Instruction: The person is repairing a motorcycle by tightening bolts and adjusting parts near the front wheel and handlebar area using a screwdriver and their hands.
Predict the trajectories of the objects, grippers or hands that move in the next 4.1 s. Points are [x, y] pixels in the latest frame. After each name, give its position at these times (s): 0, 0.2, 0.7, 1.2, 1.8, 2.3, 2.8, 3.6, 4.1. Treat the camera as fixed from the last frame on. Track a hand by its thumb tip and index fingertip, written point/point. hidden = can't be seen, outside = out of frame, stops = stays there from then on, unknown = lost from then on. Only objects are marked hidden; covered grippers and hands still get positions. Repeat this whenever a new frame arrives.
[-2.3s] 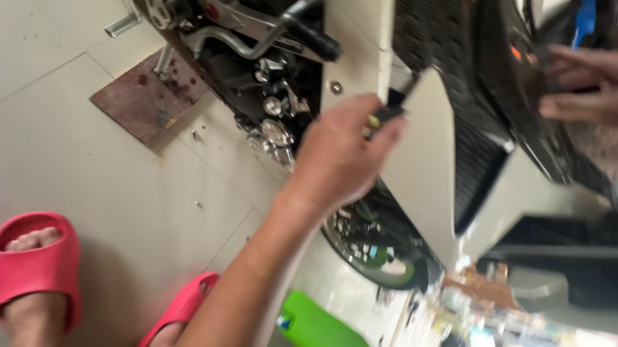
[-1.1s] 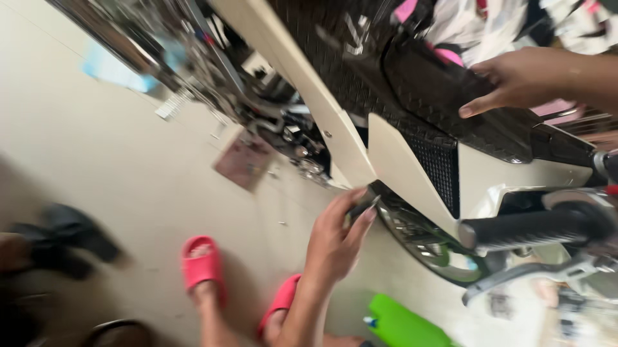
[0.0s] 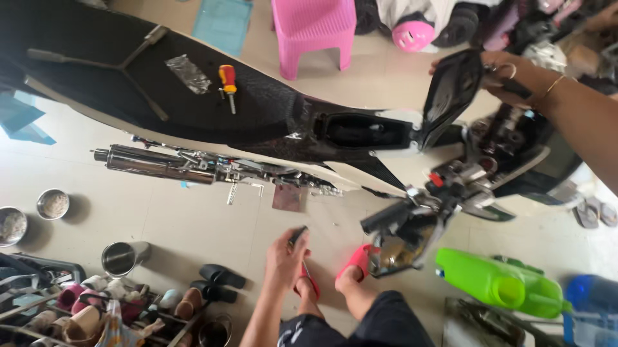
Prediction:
black and yellow long screwdriver: [296, 237] [306, 232] hidden hidden hidden [333, 134] [348, 121] [356, 123] [407, 103]
black hinged compartment lid: [451, 92] [469, 97] [412, 108] [476, 103] [507, 102] stops
left hand: [305, 236]/[305, 230] [313, 231]/[313, 221] [392, 106]/[391, 104] [470, 107]/[459, 116] [397, 139]/[392, 139] [373, 150]/[371, 146] [371, 149]/[377, 152] [370, 152]/[368, 151] [422, 90]/[425, 89]
right hand: [465, 89]/[442, 71] [502, 91]/[482, 88] [501, 103]/[473, 108] outside [531, 162]/[531, 135] [545, 235]/[542, 217] [546, 249]/[549, 234] [547, 269]/[550, 255] [476, 146]/[487, 121]

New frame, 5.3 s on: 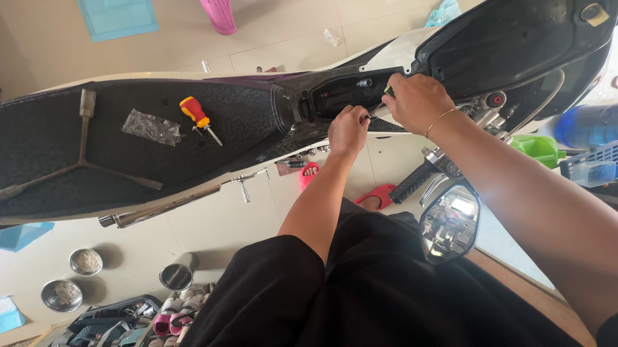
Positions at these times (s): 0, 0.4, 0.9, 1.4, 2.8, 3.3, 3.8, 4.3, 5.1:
right hand: [386, 101]/[397, 91] [385, 104]/[396, 94] [384, 102]/[397, 94] [373, 102]/[388, 124] [359, 125]/[360, 124] [369, 127]/[375, 121] [378, 104]/[368, 86] [372, 129]/[368, 119] [377, 114]/[373, 113]

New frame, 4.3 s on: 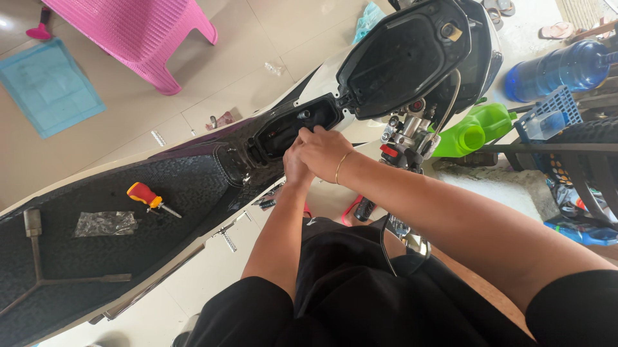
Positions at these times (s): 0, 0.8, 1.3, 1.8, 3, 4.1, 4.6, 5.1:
left hand: [321, 150]/[315, 143] [315, 150]/[315, 139] [317, 140]/[312, 129] [321, 149]/[322, 139] [319, 150]/[318, 145] stops
right hand: [317, 162]/[310, 153] [314, 150]/[311, 149] [324, 155]/[288, 125] [321, 175]/[315, 164] [311, 153]/[301, 101] [326, 153]/[314, 158] [335, 149]/[320, 156] [325, 147]/[320, 132]

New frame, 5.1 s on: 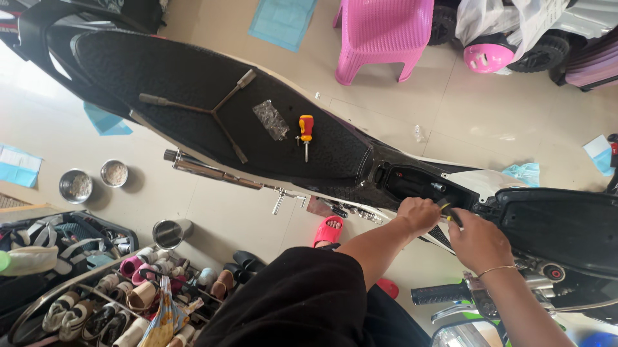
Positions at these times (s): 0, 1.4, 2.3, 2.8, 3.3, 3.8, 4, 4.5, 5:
black and yellow long screwdriver: [449, 214] [442, 222] outside outside [171, 328] [128, 285] [124, 256] [114, 204] [24, 163]
left hand: [435, 218]/[431, 218] [431, 219]/[423, 217] outside outside [121, 339]/[124, 328] [77, 273]/[92, 261] [70, 246]/[88, 234] [69, 194]/[86, 186] outside
right hand: [451, 223]/[454, 210] [441, 233]/[442, 214] outside outside [193, 317]/[189, 310] [143, 282]/[146, 295] [142, 257]/[142, 270] [125, 197]/[129, 210] [44, 168]/[45, 168]

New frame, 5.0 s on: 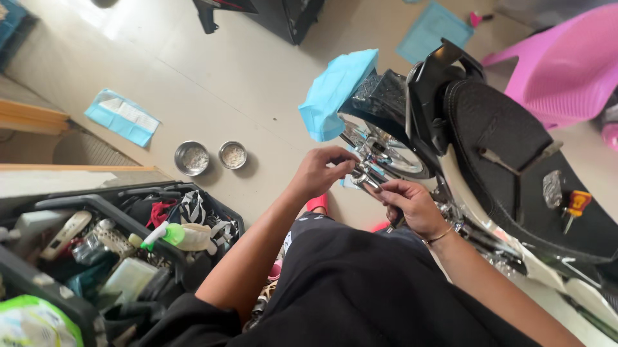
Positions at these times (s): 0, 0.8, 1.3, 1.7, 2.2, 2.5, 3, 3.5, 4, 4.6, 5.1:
black and yellow long screwdriver: [379, 189] [368, 169] [332, 130] [307, 67] [309, 34] [296, 29] [286, 61] [278, 76] [273, 57] [231, 77] [222, 83]
left hand: [350, 166]/[352, 161] [348, 132]/[356, 136] [337, 96]/[343, 104] [333, 38]/[335, 48] [335, 8]/[342, 15] [322, 4]/[328, 15] [299, 53]/[307, 59] [288, 61]/[296, 66] [287, 42]/[292, 50] [252, 68]/[248, 74] [244, 70]/[240, 76]
right hand: [385, 195]/[378, 193] [372, 175]/[363, 177] [334, 138]/[325, 137] [308, 83]/[299, 80] [303, 55]/[297, 51] [288, 45]/[287, 44] [279, 69]/[281, 63] [269, 87]/[269, 85] [264, 66]/[267, 63] [226, 85]/[228, 79] [217, 94]/[219, 88]

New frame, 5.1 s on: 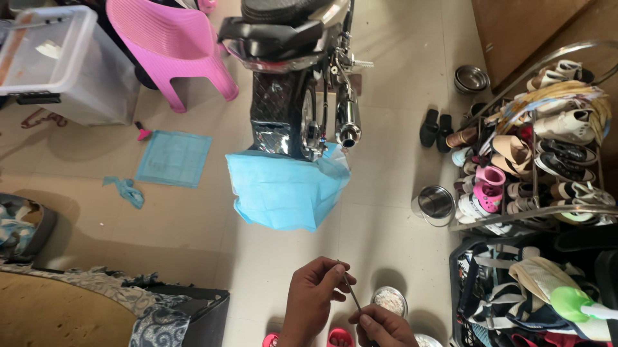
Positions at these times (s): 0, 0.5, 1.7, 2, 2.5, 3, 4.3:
black and yellow long screwdriver: [358, 307] [345, 313] [289, 307] [195, 285] [258, 206] [374, 153] [368, 148]
left hand: [340, 268]/[348, 272] [319, 265]/[329, 268] [233, 261]/[246, 260] [145, 250]/[161, 249] [237, 147]/[253, 154] [371, 118]/[379, 125] [360, 135]/[366, 138]
right hand: [366, 319]/[355, 322] [358, 325]/[347, 306] [314, 323]/[309, 315] [210, 294]/[211, 292] [266, 230]/[262, 229] [380, 165]/[370, 170] [374, 136]/[370, 148]

